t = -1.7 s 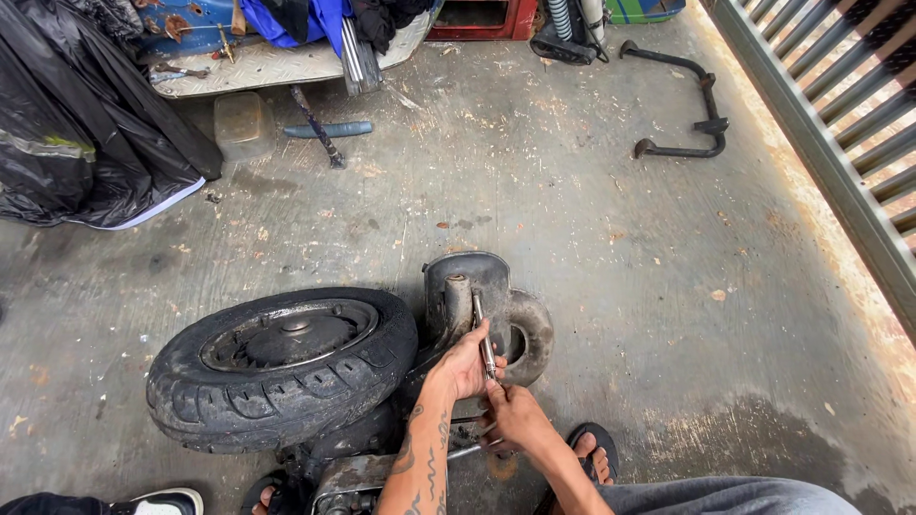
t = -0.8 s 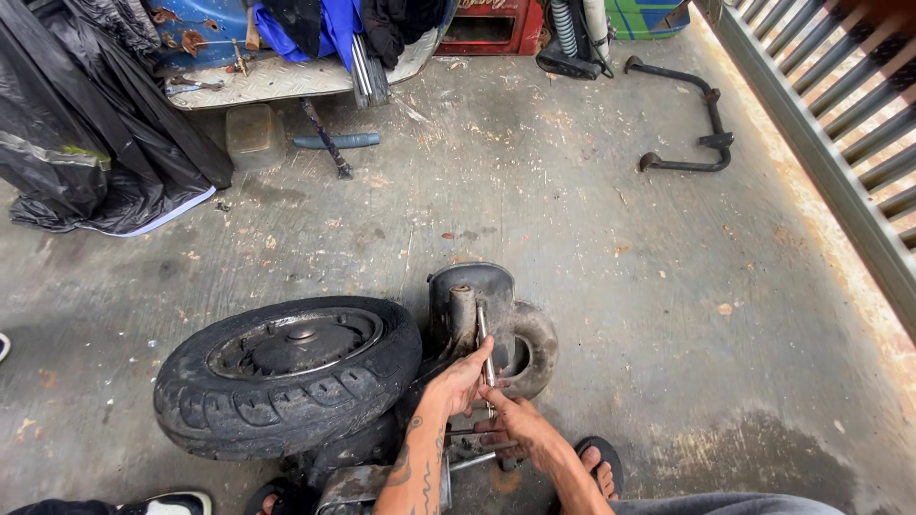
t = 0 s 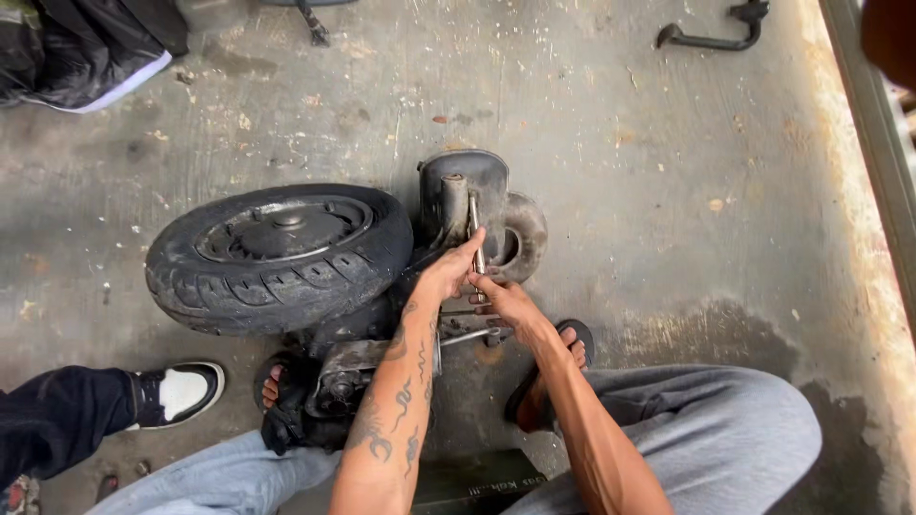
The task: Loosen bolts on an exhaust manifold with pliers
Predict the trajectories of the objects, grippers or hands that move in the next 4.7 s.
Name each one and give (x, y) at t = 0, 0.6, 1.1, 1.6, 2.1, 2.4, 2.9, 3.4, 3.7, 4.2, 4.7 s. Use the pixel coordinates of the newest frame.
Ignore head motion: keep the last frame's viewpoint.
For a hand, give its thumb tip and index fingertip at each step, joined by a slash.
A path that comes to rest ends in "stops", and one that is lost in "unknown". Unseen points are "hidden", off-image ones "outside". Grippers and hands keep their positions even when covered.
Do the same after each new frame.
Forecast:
silver locking pliers: (478, 245) (480, 246) (482, 241) (482, 243) (482, 242) (481, 243) (483, 244) (483, 242) (524, 226) (479, 224) (451, 232)
left hand: (490, 223)/(481, 251) (491, 234)/(488, 253) (491, 232)/(486, 250) (491, 232)/(483, 251) (489, 229)/(485, 248) (488, 230)/(489, 253) (495, 230)/(493, 253) (494, 230)/(494, 251) (539, 225)/(532, 241) (513, 233)/(500, 249) (469, 240)/(465, 251)
right hand: (465, 270)/(480, 285) (470, 272)/(485, 278) (477, 273)/(487, 266) (475, 276)/(487, 270) (473, 274)/(487, 273) (480, 285)/(481, 298) (479, 290)/(496, 295) (489, 286)/(496, 298) (540, 256)/(534, 277) (504, 284)/(509, 307) (506, 278)/(487, 300)

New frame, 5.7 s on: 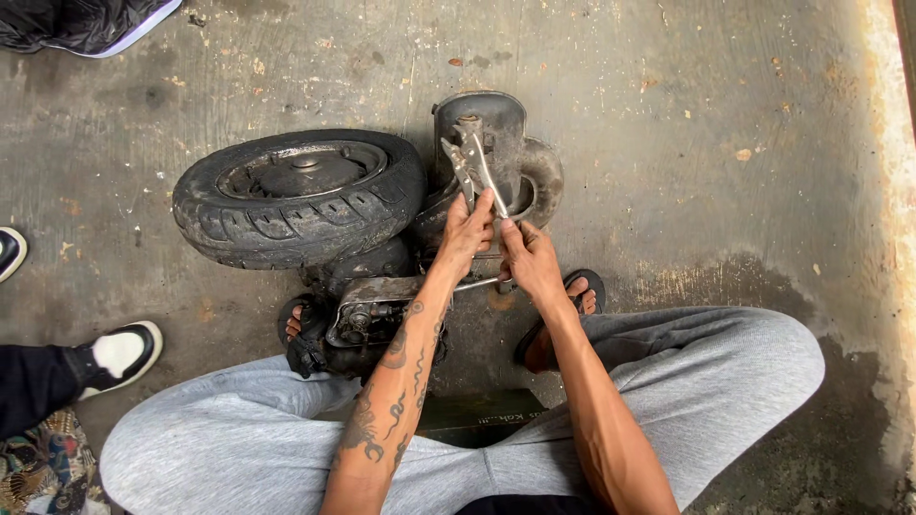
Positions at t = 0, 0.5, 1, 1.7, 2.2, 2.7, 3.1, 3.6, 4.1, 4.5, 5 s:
silver locking pliers: (477, 176) (511, 209) (514, 216) (498, 186) (497, 182) (493, 181) (495, 181) (494, 190) (493, 181) stops
left hand: (491, 187)/(489, 202) (536, 178)/(524, 214) (542, 205)/(529, 221) (517, 191)/(500, 202) (526, 159)/(519, 183) (513, 160)/(517, 181) (502, 157)/(509, 182) (495, 172)/(501, 200) (496, 172)/(495, 203) (471, 196)/(484, 163) (472, 193)/(498, 170)
right hand: (502, 218)/(501, 248) (525, 229)/(531, 246) (538, 220)/(523, 250) (490, 218)/(505, 216) (495, 186)/(501, 189) (484, 183)/(495, 183) (493, 182)/(506, 191) (491, 197)/(497, 200) (477, 196)/(485, 212) (485, 209)/(507, 224) (487, 187)/(495, 207)

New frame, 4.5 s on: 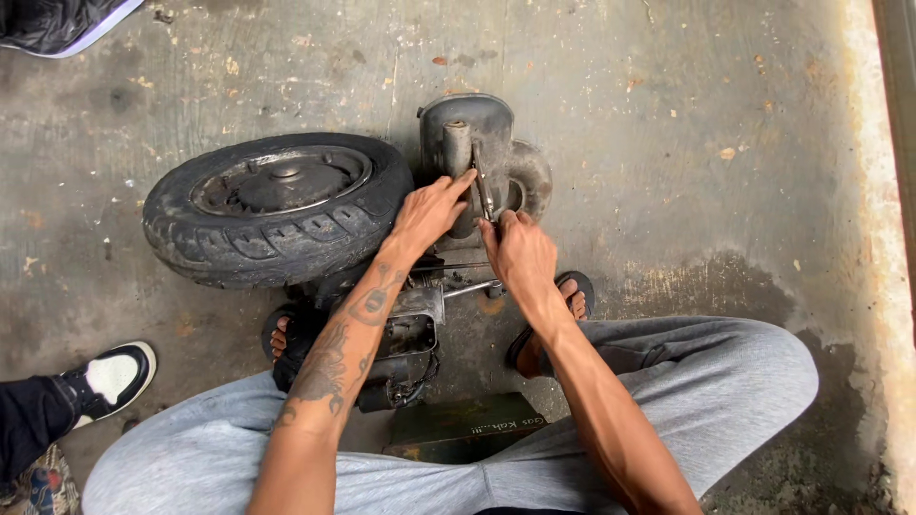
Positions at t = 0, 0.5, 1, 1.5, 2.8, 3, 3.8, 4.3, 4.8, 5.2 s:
left hand: (462, 206)/(475, 172) (464, 204)/(490, 180) (465, 205)/(491, 196) (489, 188)/(487, 209) (456, 191)/(457, 191) (456, 194)/(448, 190) (444, 173)/(443, 172) (445, 161)/(444, 165) (437, 159)/(440, 163) (432, 162)/(435, 162)
right hand: (478, 223)/(500, 236) (479, 199)/(487, 218) (464, 215)/(476, 233) (473, 221)/(481, 245) (479, 222)/(488, 246) (477, 242)/(491, 250) (483, 247)/(493, 242) (485, 239)/(489, 239) (483, 225)/(496, 229) (474, 244)/(483, 238)

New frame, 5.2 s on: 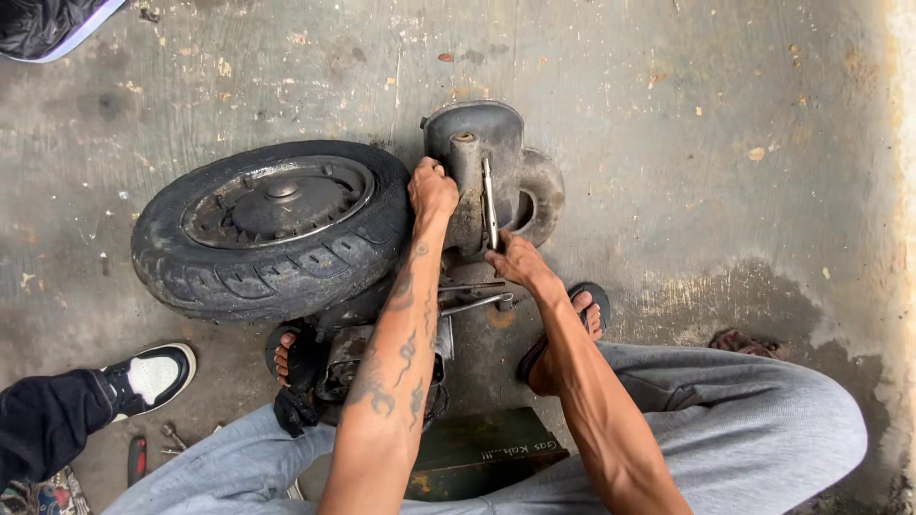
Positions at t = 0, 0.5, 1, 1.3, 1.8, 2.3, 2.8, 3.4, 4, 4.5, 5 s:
silver locking pliers: (491, 209) (494, 200) (488, 205) (489, 205) (488, 212) (500, 201) (507, 201) (516, 201) (501, 200) (512, 198) (513, 203)
left hand: (439, 170)/(443, 169) (443, 182)/(436, 162) (447, 189)/(433, 160) (450, 182)/(434, 158) (448, 188)/(429, 157) (436, 151)/(434, 161) (452, 182)/(429, 157) (456, 163)/(452, 164) (449, 169)/(448, 169) (440, 162)/(444, 166) (450, 169)/(448, 168)
right hand: (485, 257)/(494, 249) (488, 226)/(510, 224) (481, 248)/(497, 231) (486, 244)/(500, 250) (482, 260)/(495, 261) (497, 231)/(505, 218) (509, 232)/(517, 194) (507, 187)/(515, 200) (493, 232)/(498, 223) (491, 174)/(506, 182) (487, 185)/(504, 198)

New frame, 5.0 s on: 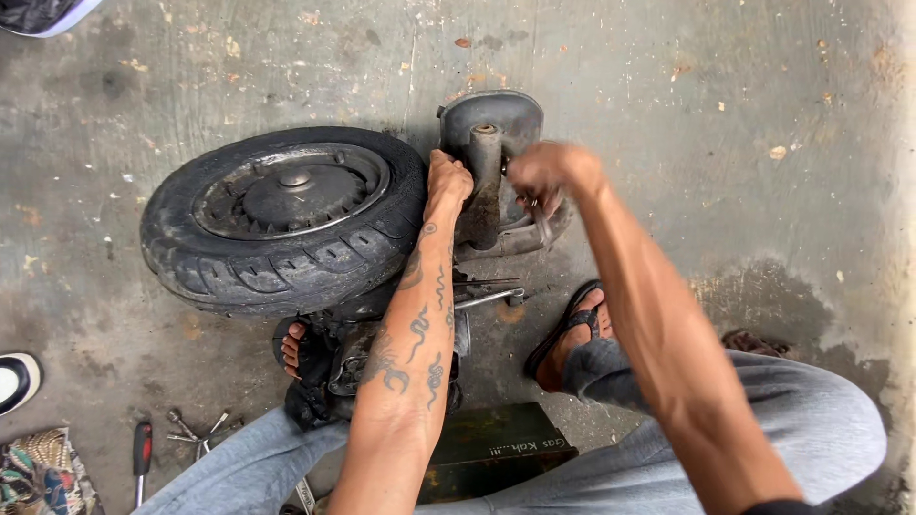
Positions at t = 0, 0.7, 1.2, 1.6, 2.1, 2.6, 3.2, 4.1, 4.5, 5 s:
silver locking pliers: (532, 197) (530, 198) (543, 181) (532, 196) (504, 192) (521, 205) (509, 193) (518, 208) (541, 212) (518, 224)
right hand: (507, 179)/(523, 192) (521, 183)/(534, 189) (524, 160)/(535, 185) (509, 163)/(525, 177) (497, 223)/(504, 214) (519, 190)/(523, 200) (496, 216)/(504, 211) (515, 203)/(521, 208) (527, 222)/(542, 226) (513, 223)/(519, 223)

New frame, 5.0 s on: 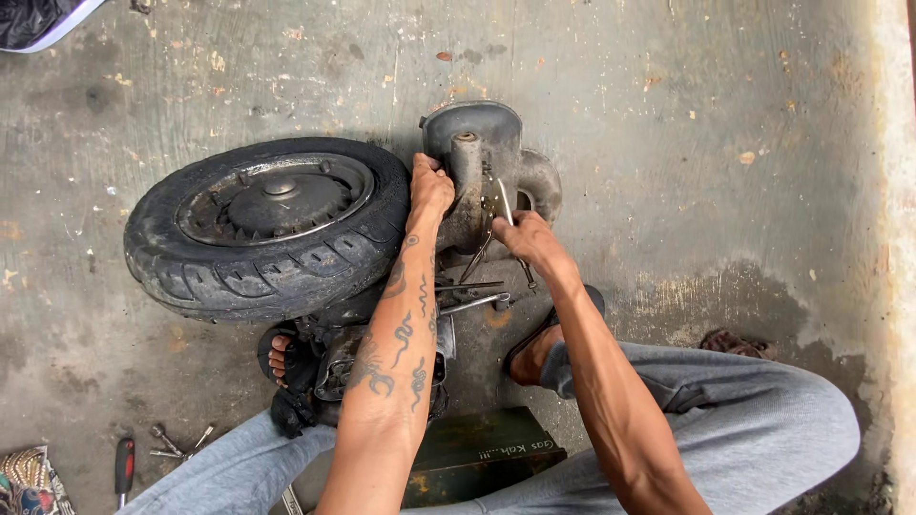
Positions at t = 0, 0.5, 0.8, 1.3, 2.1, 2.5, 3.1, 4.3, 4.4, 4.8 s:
silver locking pliers: (501, 229) (502, 222) (501, 204) (503, 162) (487, 196) (515, 291) (507, 293) stops
left hand: (439, 166)/(444, 164) (438, 163)/(442, 165) (434, 156)/(443, 163) (424, 153)/(437, 166) (438, 163)/(440, 161) (436, 166)/(441, 162) (436, 170)/(435, 168) (437, 159)/(438, 168) stops
right hand: (496, 229)/(502, 229) (495, 233)/(523, 199) (500, 194)/(516, 185) (488, 155)/(497, 170) (487, 226)/(491, 210) (514, 308)/(531, 296) (507, 228)/(514, 240) (481, 155)/(489, 173) (486, 152)/(484, 193) (483, 158)/(488, 176)

